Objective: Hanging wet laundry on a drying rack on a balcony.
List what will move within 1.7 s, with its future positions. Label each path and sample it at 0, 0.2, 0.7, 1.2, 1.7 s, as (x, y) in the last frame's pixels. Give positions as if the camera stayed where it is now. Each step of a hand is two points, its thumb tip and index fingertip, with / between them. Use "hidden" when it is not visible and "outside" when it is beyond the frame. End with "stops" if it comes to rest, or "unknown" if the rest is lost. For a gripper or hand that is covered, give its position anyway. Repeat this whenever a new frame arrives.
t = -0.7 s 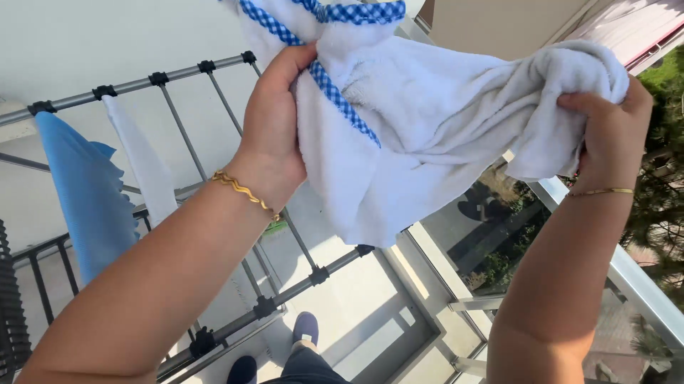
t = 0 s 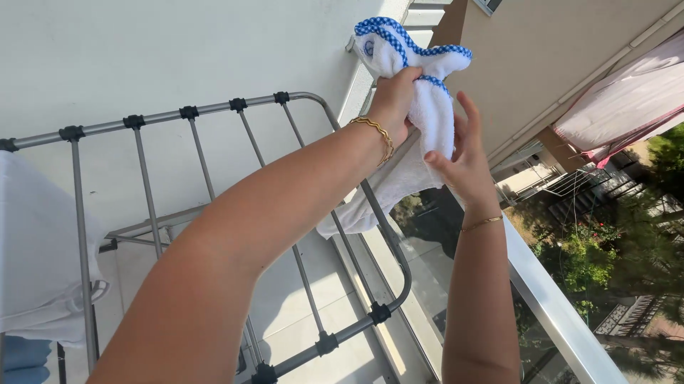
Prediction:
white towel with blue checkered trim: (422, 133) (425, 126) (405, 156) (420, 161) (393, 155)
left hand: (417, 65)/(425, 66) (431, 79)/(436, 75) (403, 109)/(409, 93) (336, 37)/(339, 29) outside/(314, 0)
right hand: (433, 137)/(458, 97) (419, 125)/(441, 95) (457, 119)/(463, 92) (574, 149)/(581, 135) (481, 204)/(467, 177)

